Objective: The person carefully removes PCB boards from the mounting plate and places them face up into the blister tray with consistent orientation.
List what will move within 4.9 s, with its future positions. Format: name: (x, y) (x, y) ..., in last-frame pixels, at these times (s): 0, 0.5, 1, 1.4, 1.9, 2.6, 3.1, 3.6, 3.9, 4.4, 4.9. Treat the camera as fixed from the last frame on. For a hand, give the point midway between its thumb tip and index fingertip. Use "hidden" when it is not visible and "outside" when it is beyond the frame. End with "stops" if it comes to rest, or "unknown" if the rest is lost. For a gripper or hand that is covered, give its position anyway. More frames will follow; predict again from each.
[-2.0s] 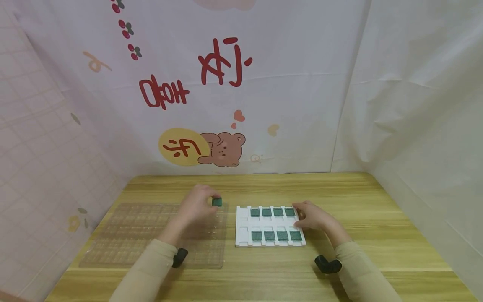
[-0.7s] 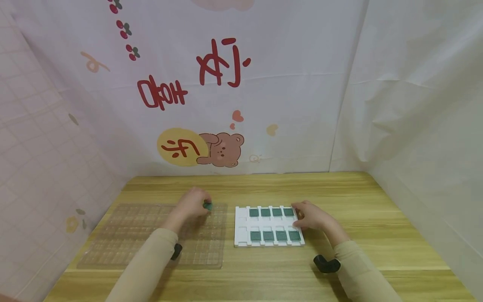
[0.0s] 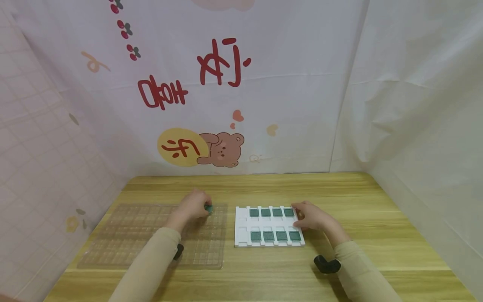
left hand: (209, 213) (208, 213) (209, 213) (210, 211) (211, 206) (225, 203) (235, 203) (246, 205) (250, 205) (255, 207) (256, 208)

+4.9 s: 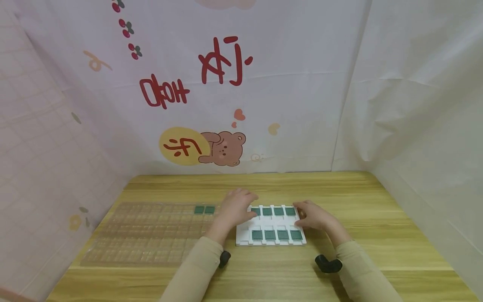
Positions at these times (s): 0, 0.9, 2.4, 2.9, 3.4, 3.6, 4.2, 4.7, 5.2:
small green PCB board: (256, 211) (256, 211) (256, 212) (256, 209) (256, 206) (257, 204) (251, 198) (239, 198) (227, 200)
left hand: (258, 207) (258, 212) (255, 214) (257, 212) (259, 208) (259, 206) (253, 199) (240, 200) (229, 202)

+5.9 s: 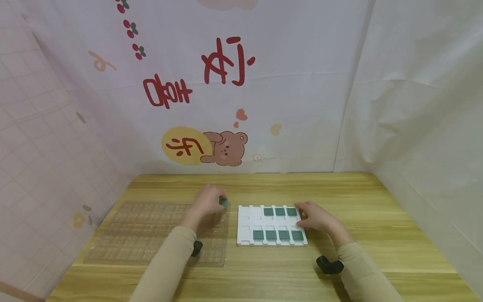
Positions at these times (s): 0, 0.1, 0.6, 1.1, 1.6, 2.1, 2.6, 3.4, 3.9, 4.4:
left hand: (225, 205) (224, 206) (223, 209) (223, 210) (224, 211) (225, 206) (229, 201) (244, 204) (251, 211) (259, 222)

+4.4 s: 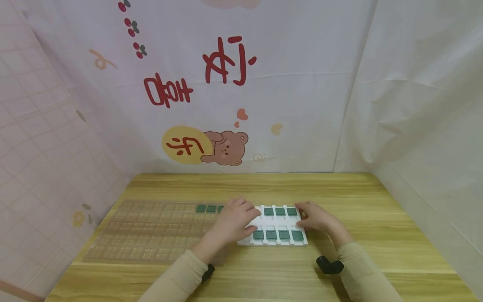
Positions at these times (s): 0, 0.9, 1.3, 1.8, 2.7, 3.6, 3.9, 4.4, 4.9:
small green PCB board: (259, 235) (259, 235) (259, 235) (259, 235) (259, 235) (260, 234) (259, 234) (257, 228) (254, 221)
left hand: (259, 222) (259, 233) (256, 237) (255, 238) (253, 238) (254, 238) (256, 238) (257, 231) (255, 223)

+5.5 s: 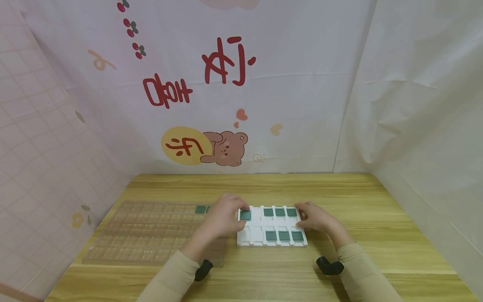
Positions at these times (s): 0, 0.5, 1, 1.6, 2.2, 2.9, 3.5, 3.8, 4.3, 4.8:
small green PCB board: (245, 216) (234, 214) (223, 217) (209, 215) (198, 214) (197, 216) stops
left hand: (247, 218) (236, 217) (224, 219) (209, 218) (199, 216) (198, 220) (197, 221) (197, 220) (197, 221) (199, 214)

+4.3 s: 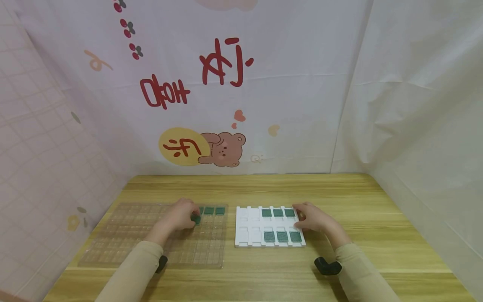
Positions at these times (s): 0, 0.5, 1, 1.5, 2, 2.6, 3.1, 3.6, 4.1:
left hand: (195, 222) (197, 215) (200, 214) (207, 215) (217, 215) (231, 215) (250, 216) (265, 216) (268, 208)

